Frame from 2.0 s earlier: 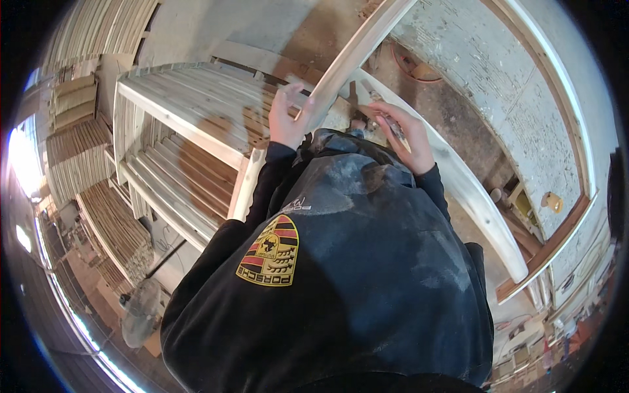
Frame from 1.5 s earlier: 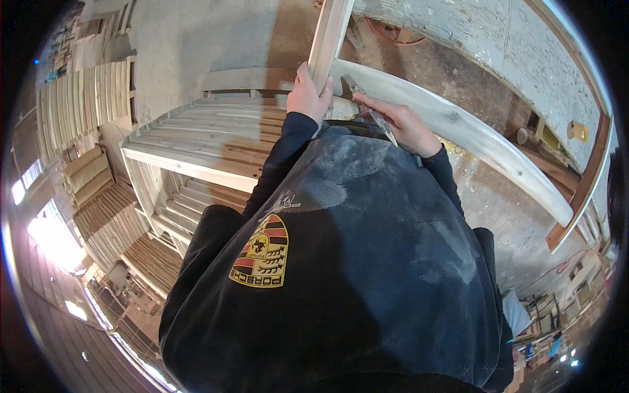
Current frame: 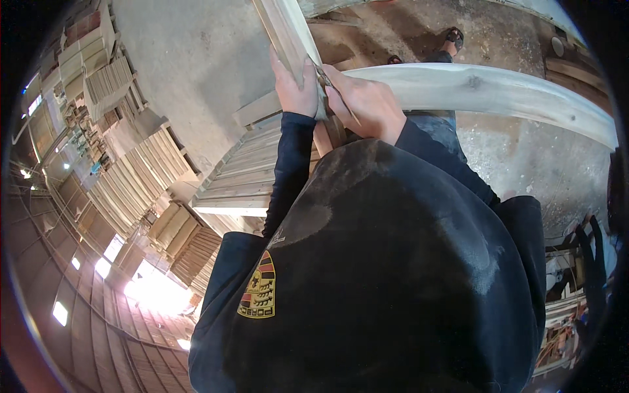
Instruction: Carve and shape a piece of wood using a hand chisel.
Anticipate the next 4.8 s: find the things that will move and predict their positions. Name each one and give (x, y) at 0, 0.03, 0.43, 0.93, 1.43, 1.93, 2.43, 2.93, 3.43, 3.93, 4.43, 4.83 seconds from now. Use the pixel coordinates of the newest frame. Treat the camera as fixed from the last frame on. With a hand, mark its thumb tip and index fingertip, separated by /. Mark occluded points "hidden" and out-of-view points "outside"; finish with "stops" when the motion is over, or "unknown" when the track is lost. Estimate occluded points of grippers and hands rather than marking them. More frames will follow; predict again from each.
flat metal hand chisel: (333, 90) (333, 90) (315, 86) (311, 97) (308, 99) (306, 98) (293, 101) (310, 84) (302, 88) (314, 96) stops
left hand: (311, 61)/(270, 46) (311, 60)/(270, 46) (298, 57)/(273, 47) (300, 55)/(295, 49) (300, 53)/(294, 49) (300, 53)/(297, 52) (296, 60)/(297, 55) (294, 55)/(297, 54) (294, 58)/(301, 62) (291, 53)/(298, 54) stops
right hand: (330, 92)/(324, 69) (329, 92)/(323, 70) (314, 92)/(314, 74) (305, 94)/(310, 78) (304, 95)/(308, 76) (308, 95)/(310, 78) (299, 96)/(297, 58) (301, 82)/(306, 57) (294, 81)/(295, 60) (306, 90)/(306, 66) (308, 85)/(308, 62) (306, 83)/(307, 65)

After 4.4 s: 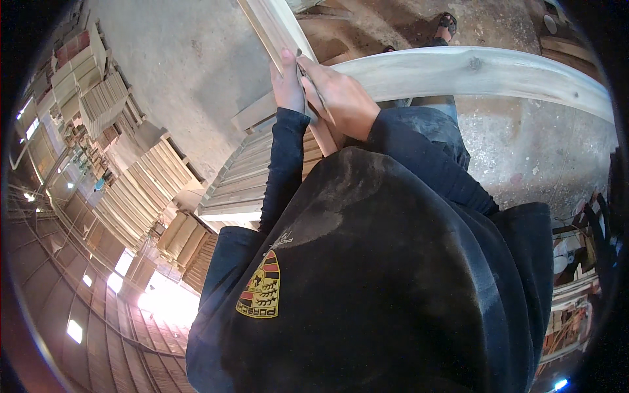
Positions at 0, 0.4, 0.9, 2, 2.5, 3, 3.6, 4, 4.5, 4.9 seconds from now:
flat metal hand chisel: (314, 88) (314, 88) (309, 92) (344, 35) (343, 23) (297, 19) (303, 32) hidden hidden hidden
wooden frame with curved crossbar: (474, 71) (471, 69) (466, 61) (465, 55) (477, 61) (488, 68) (493, 66) stops
left hand: (281, 50)/(290, 52) (280, 50)/(288, 52) (275, 47)/(291, 48) (276, 40)/(287, 41) (317, 60)/(282, 55) (325, 65)/(287, 59) (305, 64)/(288, 59) stops
right hand: (304, 82)/(301, 58) (301, 80)/(300, 62) (304, 85)/(302, 62) (334, 36)/(325, 32) (317, 22)/(312, 25) (281, 0)/(304, 9) (282, 1)/(299, 4) (282, 17)/(284, 10) (280, 14)/(289, 9) (271, 21)/(278, 15)

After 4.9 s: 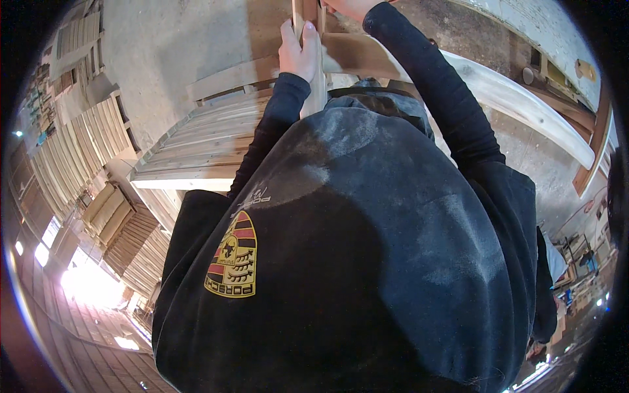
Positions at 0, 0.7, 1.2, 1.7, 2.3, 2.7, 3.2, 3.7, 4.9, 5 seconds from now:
flat metal hand chisel: hidden hidden (329, 3) (356, 17) (389, 39) (370, 42) (362, 42) (348, 70) (341, 63) (340, 62)
wooden frame with curved crossbar: (482, 84) (485, 85) (484, 86) (475, 84) (464, 79) (462, 70) (464, 73) (457, 62) (454, 57) (453, 57)
left hand: (310, 25)/(293, 20) (313, 24)/(295, 18) (313, 25)/(295, 19) (319, 22)/(302, 15) (313, 28)/(295, 23) (314, 56)/(295, 48) (308, 56)/(307, 54) (305, 59)/(302, 60) (292, 52)/(294, 53) (290, 52)/(294, 53)
right hand: outside outside outside outside/(356, 4) (366, 39)/(363, 33) (378, 34)/(355, 28) (372, 52)/(360, 34) (363, 82)/(353, 65) (349, 70)/(342, 58) (348, 70)/(342, 57)

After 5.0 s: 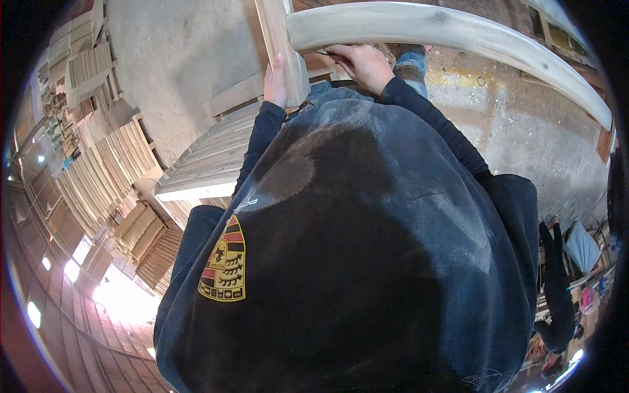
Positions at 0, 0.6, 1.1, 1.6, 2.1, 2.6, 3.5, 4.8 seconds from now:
flat metal hand chisel: (325, 53) (308, 63) (305, 74) (304, 69) (297, 68) (296, 69) (300, 70) (329, 58)
wooden frame with curved crossbar: (440, 27) (437, 27) (428, 30) (426, 33) (279, 67) (278, 66) (280, 67) (381, 32)
left hand: (276, 53)/(284, 55) (273, 53)/(287, 54) (269, 51)/(284, 53) (264, 51)/(285, 50) (255, 53)/(278, 48) (252, 58)/(275, 50) (253, 57)/(272, 50) (266, 59)/(283, 64)
right hand: (334, 59)/(326, 49) (320, 79)/(307, 57) (306, 86)/(303, 61) (305, 83)/(306, 60) (301, 89)/(299, 61) (301, 91)/(299, 63) (306, 89)/(304, 64) (342, 71)/(333, 57)

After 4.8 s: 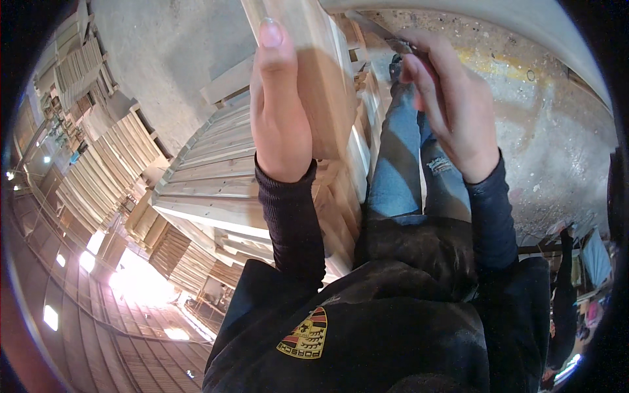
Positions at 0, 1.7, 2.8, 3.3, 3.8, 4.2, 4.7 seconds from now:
flat metal hand chisel: (388, 37) (441, 13) outside outside outside outside outside
wooden frame with curved crossbar: (511, 15) outside hidden hidden hidden hidden hidden
left hand: (250, 40)/(291, 45) (288, 24)/(310, 32) outside outside outside (275, 16)/outside outside
right hand: (412, 66)/(397, 37) (468, 20)/(472, 8) outside outside outside outside outside

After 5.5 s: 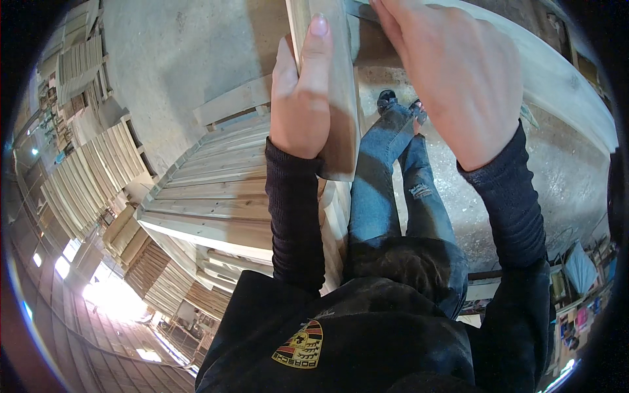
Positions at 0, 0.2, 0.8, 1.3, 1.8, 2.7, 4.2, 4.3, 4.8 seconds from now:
flat metal hand chisel: (362, 10) (361, 10) (360, 13) (361, 16) (362, 19) (365, 26) (367, 14) (366, 14) (363, 18)
wooden frame with curved crossbar: (545, 71) (547, 71) (544, 73) (543, 73) (542, 72) (543, 76) (555, 84) stops
left hand: (317, 27)/(323, 32) (323, 32)/(321, 29) (314, 31)/(318, 21) (303, 51)/(291, 17) (311, 41)/(305, 14) (313, 17)/(342, 12) (295, 21)/(316, 22) (298, 20)/(317, 23) (304, 15)/(315, 19)
right hand: (389, 18)/(414, 32) (393, 29)/(411, 36) (390, 33)/(408, 40) (388, 36)/(406, 44) (395, 44)/(406, 45) (399, 51)/(412, 52) (397, 15)/(434, 29) (397, 11)/(433, 29) (390, 17)/(425, 34)

